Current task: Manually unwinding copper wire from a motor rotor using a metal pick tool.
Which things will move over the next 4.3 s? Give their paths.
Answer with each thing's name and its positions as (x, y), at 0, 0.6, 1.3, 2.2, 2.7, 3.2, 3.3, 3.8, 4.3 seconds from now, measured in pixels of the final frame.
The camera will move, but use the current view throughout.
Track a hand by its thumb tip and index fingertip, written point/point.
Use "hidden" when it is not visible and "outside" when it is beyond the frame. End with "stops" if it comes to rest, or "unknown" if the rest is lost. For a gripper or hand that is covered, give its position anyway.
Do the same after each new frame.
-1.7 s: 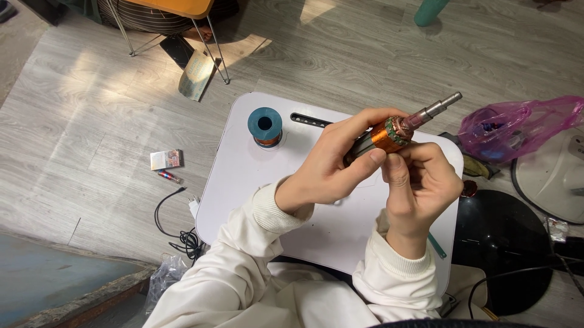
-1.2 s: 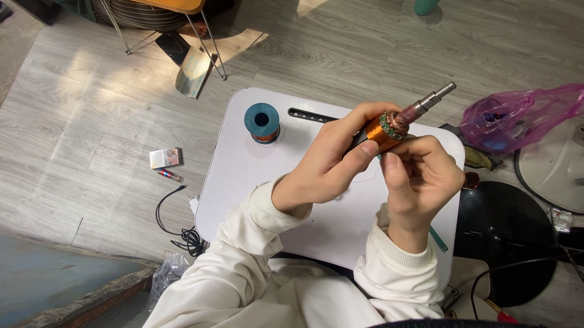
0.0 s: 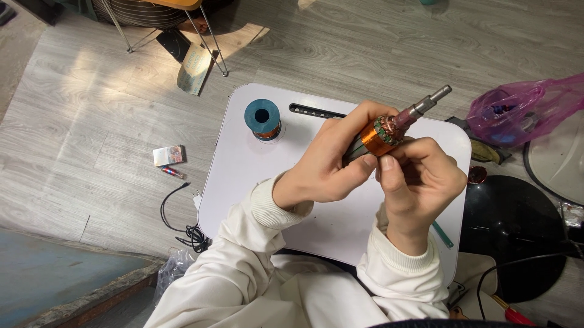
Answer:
copper-wound motor rotor: (383, 136) (384, 134) (386, 130) (395, 130) (388, 135) (381, 135) (382, 135) (396, 124) (386, 132)
left hand: (372, 156)/(403, 120) (371, 141)/(403, 124) (368, 141)/(406, 110) (387, 149)/(401, 93) (376, 153)/(403, 109) (381, 154)/(397, 116) (379, 156)/(398, 115) (388, 141)/(409, 97) (377, 149)/(398, 109)
right hand: (382, 154)/(383, 161) (381, 156)/(384, 161) (396, 152)/(399, 152) (399, 149)/(401, 151) (392, 156)/(393, 162) (389, 154)/(389, 159) (390, 154)/(390, 158) (396, 145)/(396, 150) (391, 153)/(390, 156)

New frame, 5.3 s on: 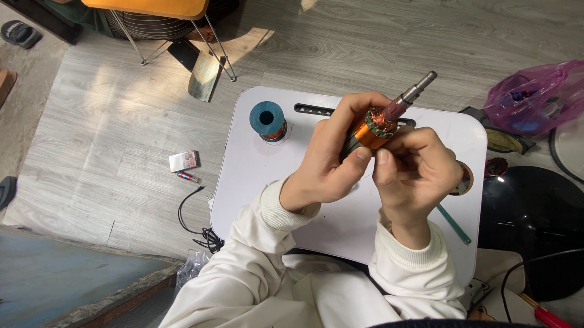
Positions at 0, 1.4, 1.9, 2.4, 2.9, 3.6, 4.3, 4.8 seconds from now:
left hand: (369, 148)/(387, 104) (372, 139)/(401, 96) (370, 151)/(391, 104) (371, 153)/(389, 106) (371, 152)/(384, 110) (369, 145)/(392, 106) (370, 144)/(400, 93) (377, 151)/(398, 104)

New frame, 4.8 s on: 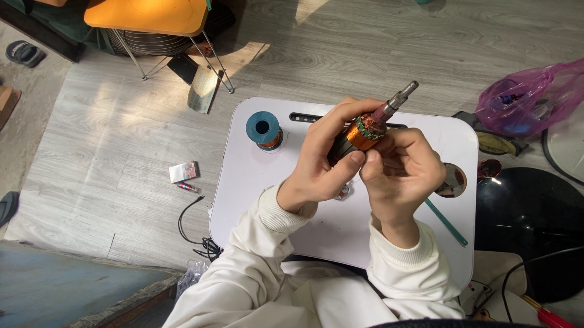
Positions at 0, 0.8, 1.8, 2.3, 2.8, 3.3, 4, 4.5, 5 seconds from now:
copper-wound motor rotor: (365, 132) (366, 126) (353, 116) (356, 121) (354, 118) (351, 119) (358, 120) (358, 125) (365, 117)
left hand: (361, 151)/(381, 107) (363, 143)/(379, 103) (353, 138)/(359, 90) (352, 144)/(365, 96) (346, 144)/(360, 95) (343, 144)/(357, 93) (352, 141)/(364, 93) (349, 144)/(371, 101) (342, 132)/(370, 83)
right hand: (371, 149)/(377, 145) (373, 138)/(382, 141) (371, 129)/(373, 116) (363, 133)/(366, 132) (366, 124)/(372, 130) (377, 124)/(372, 115) (368, 133)/(376, 130) (366, 142)/(378, 144) (371, 135)/(381, 136)

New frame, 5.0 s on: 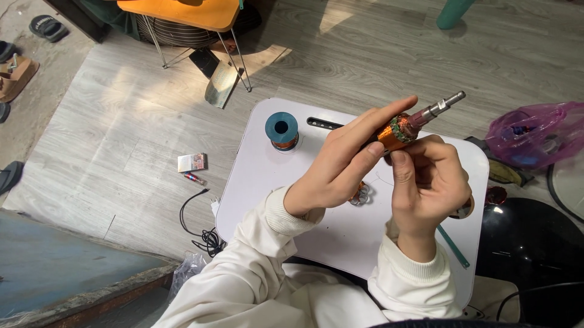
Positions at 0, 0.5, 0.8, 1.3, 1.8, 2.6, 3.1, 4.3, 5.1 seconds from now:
copper-wound motor rotor: (398, 132) (387, 136) (390, 140) (398, 135) (387, 138) (397, 136) (395, 142) (395, 144) (387, 146)
left hand: (379, 143)/(409, 101) (380, 151)/(402, 113) (381, 153)/(404, 118) (386, 150)/(411, 103) (381, 157)/(400, 115) (387, 149)/(411, 102) (387, 154)/(413, 118) (387, 156)/(410, 119) (392, 161)/(401, 122)
right hand: (399, 150)/(408, 152) (391, 155)/(400, 153) (397, 157)/(404, 156) (401, 154)/(408, 154) (396, 154)/(401, 155) (401, 154)/(406, 157) (399, 159)/(404, 157) (399, 161)/(405, 160) (392, 162)/(399, 163)

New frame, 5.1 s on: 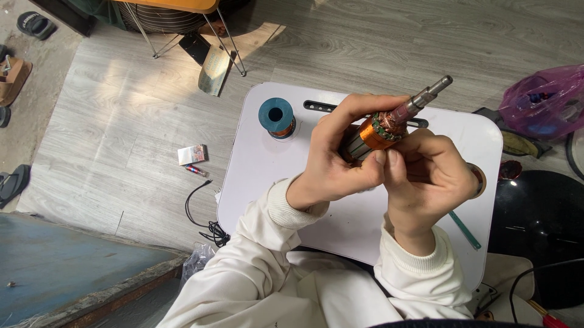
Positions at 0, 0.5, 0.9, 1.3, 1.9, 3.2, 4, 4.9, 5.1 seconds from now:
copper-wound motor rotor: (382, 130) (395, 121) (399, 117) (392, 120) (382, 127) (390, 122) (382, 128) (393, 126) (394, 126)
small ringed metal winder with copper wire: (364, 183) (364, 183) (364, 183) (364, 183) (364, 183) (364, 183) (364, 183) (376, 202) (375, 203)
left hand: (388, 149)/(397, 103) (380, 130)/(411, 90) (373, 119)/(407, 87) (379, 138)/(404, 93) (383, 147)/(396, 103) (382, 144)/(402, 96) (384, 150)/(398, 108) (382, 142)/(416, 92) (383, 143)/(413, 91)
right hand: (390, 147)/(398, 147) (398, 143)/(404, 142) (401, 140)/(409, 138) (398, 143)/(406, 137) (386, 146)/(398, 145) (393, 144)/(400, 144) stops

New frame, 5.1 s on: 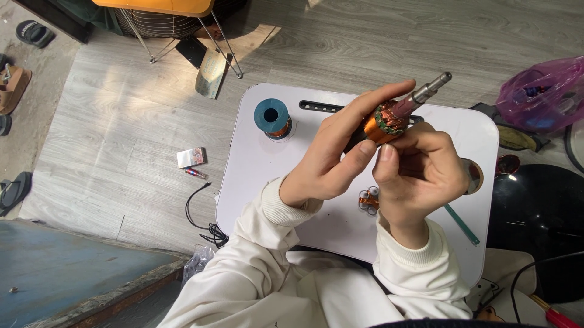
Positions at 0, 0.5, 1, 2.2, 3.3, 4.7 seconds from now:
copper-wound motor rotor: (385, 123) (382, 119) (378, 121) (370, 128) (369, 131) (369, 122)
small ringed metal winder with copper wire: (370, 200) (366, 200) (366, 200) (366, 200) (359, 197) (346, 198)
left hand: (373, 140)/(403, 87) (373, 131)/(396, 84) (373, 137)/(392, 88) (364, 148)/(384, 94) (363, 148)/(389, 97) (371, 133)/(380, 87)
right hand: (388, 143)/(397, 143) (386, 137)/(397, 135) (382, 139)/(391, 140) (385, 138)/(394, 143) (385, 137)/(392, 145) (391, 128)/(401, 110)

